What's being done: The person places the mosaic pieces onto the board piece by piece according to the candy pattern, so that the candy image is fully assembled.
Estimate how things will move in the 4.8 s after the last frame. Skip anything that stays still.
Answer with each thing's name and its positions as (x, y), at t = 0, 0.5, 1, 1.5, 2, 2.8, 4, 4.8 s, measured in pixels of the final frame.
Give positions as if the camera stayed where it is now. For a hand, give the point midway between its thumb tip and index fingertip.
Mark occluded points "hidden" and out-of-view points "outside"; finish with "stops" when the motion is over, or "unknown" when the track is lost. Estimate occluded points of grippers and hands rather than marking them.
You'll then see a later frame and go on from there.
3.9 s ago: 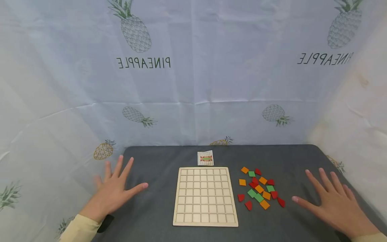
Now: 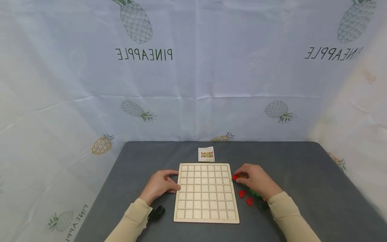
red quarter-circle tile: (235, 177) (228, 181) stops
orange square tile: hidden hidden hidden hidden hidden (268, 191) (256, 182) (229, 188)
right hand: (236, 181) (228, 185) (228, 185) (228, 184) (240, 182) (270, 195) (258, 187) (231, 193)

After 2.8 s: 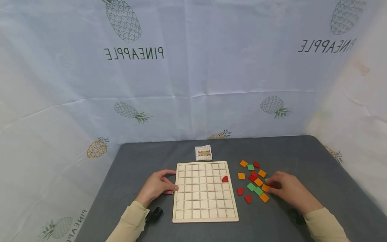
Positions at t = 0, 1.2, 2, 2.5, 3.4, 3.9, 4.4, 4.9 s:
orange square tile: (265, 188) (254, 180) (227, 186) stops
right hand: (268, 192) (255, 185) (229, 191) (228, 192) (229, 190) (267, 193) (283, 200) (283, 200)

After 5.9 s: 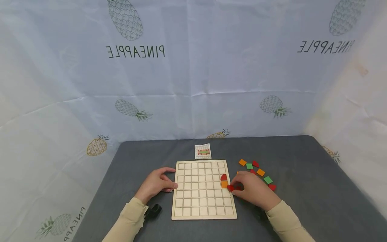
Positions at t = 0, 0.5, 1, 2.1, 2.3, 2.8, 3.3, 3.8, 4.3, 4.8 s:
red quarter-circle tile: (255, 164) (255, 164) (255, 164) (255, 164) (255, 164) (255, 164) (253, 162) (233, 164) (215, 174) (214, 177)
right hand: (232, 194) (228, 197) (227, 196) (230, 193) (238, 185) (259, 165) (255, 166) (233, 168) (214, 178) (213, 179)

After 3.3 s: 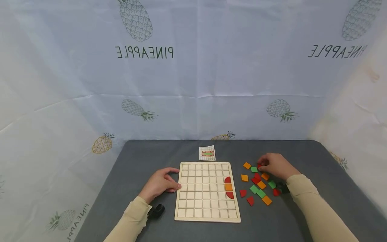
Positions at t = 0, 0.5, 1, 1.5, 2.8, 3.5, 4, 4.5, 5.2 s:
red quarter-circle tile: (259, 166) (239, 168) (220, 177) (219, 180) stops
green square tile: (272, 184) (272, 184) (272, 184) (272, 184) (272, 184) (272, 184) (272, 183) (258, 181) (224, 186)
right hand: (260, 170) (238, 172) (219, 181) (218, 182) (231, 182) (277, 190) (274, 189) (259, 186) (225, 190)

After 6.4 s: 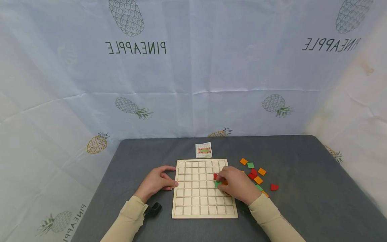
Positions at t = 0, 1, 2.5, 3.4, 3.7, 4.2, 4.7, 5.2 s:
red quarter-circle tile: (248, 196) (248, 196) (241, 193) (219, 191) stops
right hand: (218, 188) (254, 187) (239, 199) (217, 197) (218, 196) (219, 195) (230, 184) (256, 174)

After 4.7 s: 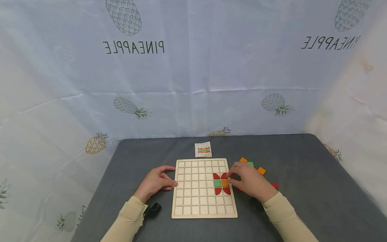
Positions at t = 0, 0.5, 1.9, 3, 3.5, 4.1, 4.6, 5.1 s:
green square tile: (258, 188) (258, 188) (224, 176) (209, 183) stops
right hand: (229, 183) (255, 174) (226, 181) (211, 187) (228, 172) (254, 165) stops

